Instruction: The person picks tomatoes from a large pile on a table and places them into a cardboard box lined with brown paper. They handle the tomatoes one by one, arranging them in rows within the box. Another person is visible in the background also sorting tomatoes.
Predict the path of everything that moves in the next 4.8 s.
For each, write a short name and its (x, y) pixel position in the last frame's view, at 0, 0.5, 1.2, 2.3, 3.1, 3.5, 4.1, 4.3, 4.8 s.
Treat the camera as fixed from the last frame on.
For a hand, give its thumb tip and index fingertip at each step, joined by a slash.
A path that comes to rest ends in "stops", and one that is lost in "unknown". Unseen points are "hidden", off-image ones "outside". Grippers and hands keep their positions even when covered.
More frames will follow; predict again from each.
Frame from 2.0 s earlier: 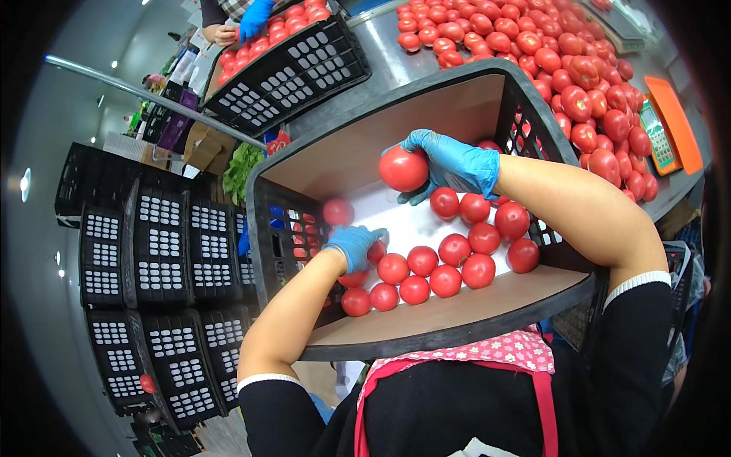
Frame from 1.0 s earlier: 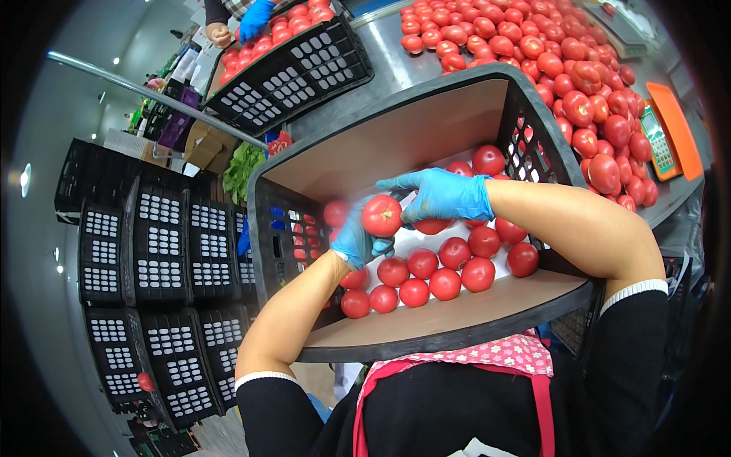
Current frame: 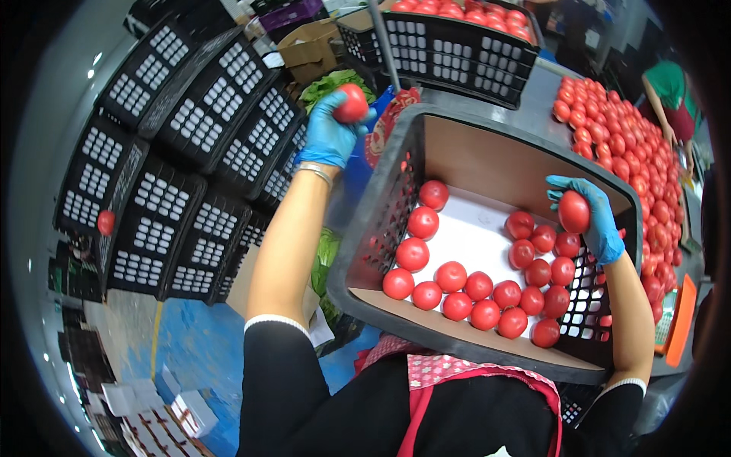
red tomato: (351, 103) (392, 149) (370, 199) hidden hidden hidden hidden hidden hidden
red tomato: (423, 223) (423, 223) (423, 223) (421, 224) (495, 229) (511, 220) (555, 195) (571, 185) (537, 230)
red tomato: (451, 276) (451, 276) (451, 276) (451, 276) (451, 276) (451, 276) (447, 277) (454, 268) (496, 204)
left hand: (341, 91)/(355, 92) (404, 154)/(402, 142) (380, 212)/(381, 207) (429, 234)/(422, 205) (499, 200)/(500, 227) (500, 210)/(501, 236) (439, 291)/(454, 272) (454, 280)/(464, 262) (500, 182)/(509, 207)
right hand: (577, 183)/(559, 181) (577, 187)/(562, 186) (581, 176)/(560, 177) (609, 162)/(597, 140) (501, 259)/(508, 200) (524, 204)/(507, 200) (570, 174)/(544, 174) (592, 160)/(559, 164) (533, 204)/(521, 191)

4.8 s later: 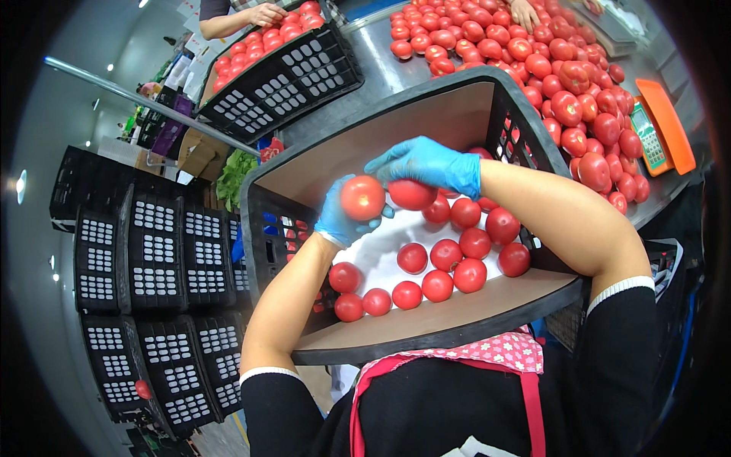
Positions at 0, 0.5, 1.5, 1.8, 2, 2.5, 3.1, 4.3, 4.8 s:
red tomato: (411, 192) (409, 201) (581, 91) (591, 134) hidden hidden hidden hidden hidden
red tomato: (362, 198) (365, 173) (591, 49) (607, 116) hidden hidden hidden hidden hidden
red tomato: (331, 221) (331, 221) (331, 221) (331, 221) (331, 221) (338, 220) (376, 206) (396, 177) (398, 180)
left hand: (355, 176)/(382, 187) (339, 159)/(378, 182) (307, 155)/(320, 168) (317, 157)/(330, 168) (319, 162)/(338, 181) (347, 236)/(333, 209) (366, 189)/(391, 193) (381, 182)/(380, 170) (387, 185)/(385, 181)
right hand: (384, 176)/(373, 171) (375, 179)/(368, 150) (606, 60)/(570, 40) (602, 113)/(619, 109) (577, 117)/(602, 104) (397, 85)/(378, 58) (409, 216)/(375, 169) (403, 202)/(398, 147) (409, 202)/(397, 146)

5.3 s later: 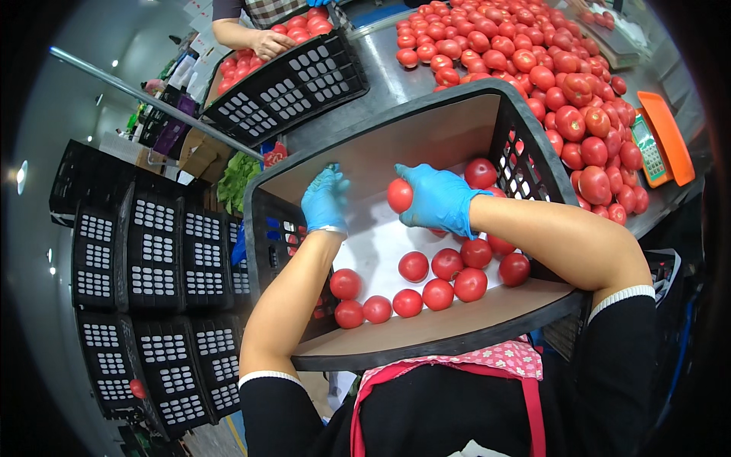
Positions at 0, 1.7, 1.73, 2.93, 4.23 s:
red tomato: (400, 195) (370, 197) (370, 195) (388, 183) hidden
red tomato: (413, 266) (413, 266) (413, 266) (413, 266) (402, 234)
left hand: (329, 169)/(334, 165) (343, 186)/(388, 213) (345, 187)/(388, 216) (361, 169)/(413, 198) (394, 215)/(413, 230)
right hand: (409, 217)/(406, 167) (380, 188)/(391, 219) (379, 193)/(391, 221) (388, 204)/(374, 151) (430, 246)/(394, 205)

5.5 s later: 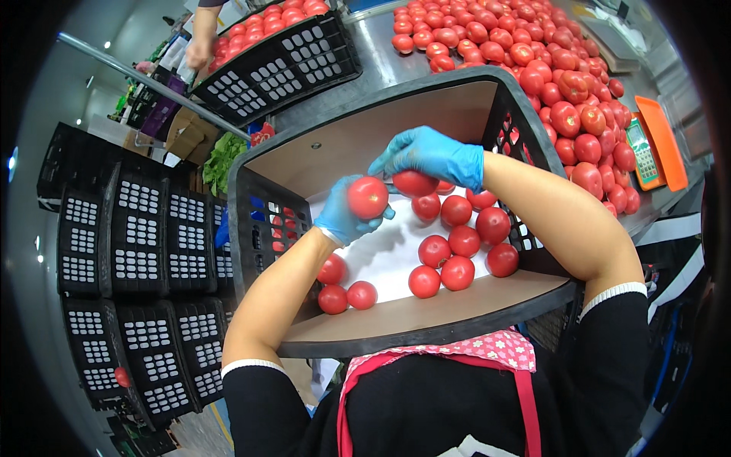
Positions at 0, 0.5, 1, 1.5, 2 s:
red tomato: (415, 181) (413, 200) (496, 58) hidden hidden
red tomato: (367, 198) (375, 169) outside hidden hidden
left hand: (362, 175)/(386, 187) (352, 158)/(384, 183) (329, 161)/(355, 192) (348, 258)/(346, 236) (336, 281)/(339, 272)
right hand: (391, 169)/(377, 168) (375, 187)/(365, 169) (516, 8)/(475, 11) (551, 20)/(541, 7) (391, 146)/(384, 138)

